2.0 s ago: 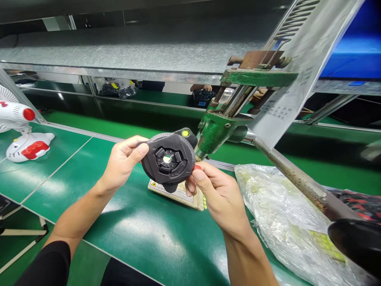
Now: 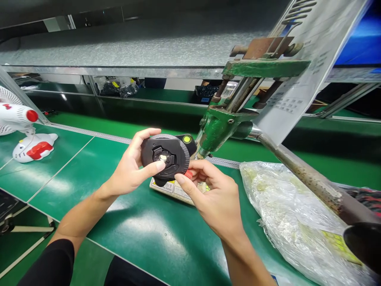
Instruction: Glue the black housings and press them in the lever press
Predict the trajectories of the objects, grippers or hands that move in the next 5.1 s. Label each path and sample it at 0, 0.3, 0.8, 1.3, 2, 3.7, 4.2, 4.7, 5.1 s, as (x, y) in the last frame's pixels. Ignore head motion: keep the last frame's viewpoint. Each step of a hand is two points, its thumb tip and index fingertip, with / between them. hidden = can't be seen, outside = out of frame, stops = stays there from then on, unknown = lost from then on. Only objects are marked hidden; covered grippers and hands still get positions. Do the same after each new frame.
black round housing with red knob: (166, 157) (165, 160) (167, 165) (167, 167) (168, 164) hidden hidden hidden (198, 141)
left hand: (167, 163)/(160, 131) (171, 174)/(161, 139) (171, 177)/(178, 149) (168, 177)/(180, 150) (162, 154)/(168, 142) unknown
right hand: (174, 170)/(180, 172) (173, 168)/(177, 167) (173, 172)/(178, 178) (172, 175)/(178, 182) (181, 173)/(181, 183) unknown

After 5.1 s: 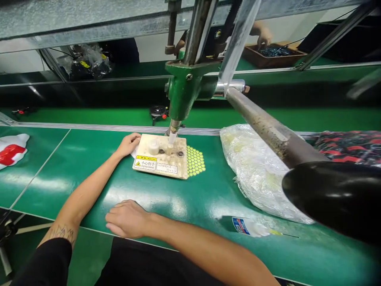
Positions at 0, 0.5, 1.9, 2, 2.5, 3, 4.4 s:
left hand: (142, 138)/(142, 140) (158, 151)/(158, 142) (163, 161)/(170, 159) (163, 161)/(168, 160) (131, 128)/(141, 146) (124, 123)/(136, 143) (137, 152)/(125, 152)
right hand: (106, 228)/(113, 224) (107, 227)/(113, 224) (106, 229)/(113, 224) (106, 229)/(113, 225) (108, 228)/(114, 226) (108, 229)/(115, 227) (125, 192)/(134, 202)

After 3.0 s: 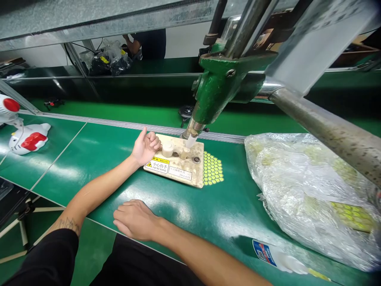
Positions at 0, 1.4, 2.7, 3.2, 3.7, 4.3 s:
left hand: (139, 119)/(150, 140) (156, 154)/(141, 151) (157, 161)/(144, 162) (156, 164)/(140, 167) (159, 170)/(140, 170) (144, 142)/(135, 147)
right hand: (114, 224)/(121, 223) (136, 193)/(145, 205) (156, 166)/(164, 175) (161, 165)/(152, 169) (162, 169)/(153, 174) (184, 152)/(195, 156)

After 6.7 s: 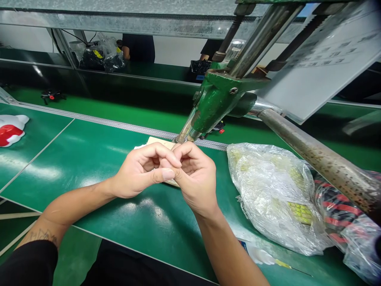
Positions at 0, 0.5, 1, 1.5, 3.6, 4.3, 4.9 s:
left hand: (182, 174)/(176, 169) (181, 174)/(176, 169) (166, 148)/(166, 147) (163, 162)/(167, 160) (162, 160)/(166, 157) (162, 161)/(167, 157) (166, 160)/(167, 157)
right hand: (156, 162)/(174, 166) (155, 163)/(173, 167) (183, 153)/(183, 155) (145, 159)/(146, 148) unknown

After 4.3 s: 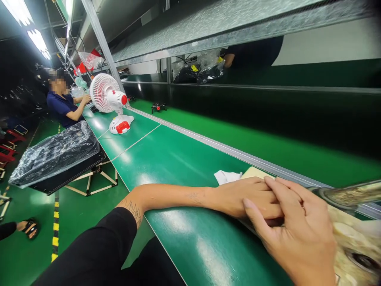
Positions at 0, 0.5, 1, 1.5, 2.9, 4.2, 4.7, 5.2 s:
left hand: (277, 214)/(284, 211) (286, 216)/(286, 211) (290, 219)/(294, 214) (285, 219)/(299, 221) (288, 221)/(301, 221) (288, 218)/(294, 219) (289, 221)/(297, 220) (287, 218)/(298, 222)
right hand: (242, 197)/(269, 171) (246, 196)/(265, 176) (248, 198)/(264, 178) (246, 202)/(268, 179) (241, 204)/(268, 178) stops

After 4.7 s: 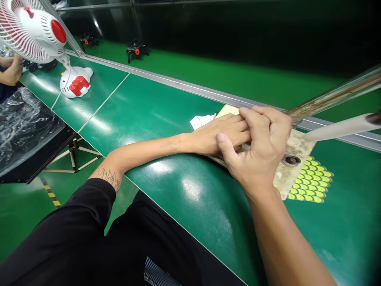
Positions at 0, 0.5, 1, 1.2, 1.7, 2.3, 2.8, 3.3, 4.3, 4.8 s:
black round housing with red knob: (138, 50) (138, 50) (138, 50) (138, 50) (138, 50) (138, 50) (138, 50) (152, 38) (156, 59) (182, 156)
left hand: (248, 144)/(254, 142) (247, 143)/(254, 144) (249, 143)/(262, 142) (249, 144)/(259, 144) (250, 145)/(261, 142) (248, 136)/(250, 132) (171, 78)/(174, 77) (147, 59)/(138, 57) (144, 73)/(139, 70) (156, 159)/(147, 134)
right hand: (218, 136)/(236, 108) (218, 135)/(237, 108) (218, 135)/(237, 108) (218, 135)/(237, 108) (217, 136)/(238, 108) (217, 133)/(247, 101) (215, 133)/(216, 128) (220, 133)/(220, 129) (217, 131)/(215, 130) (216, 133)/(213, 128)

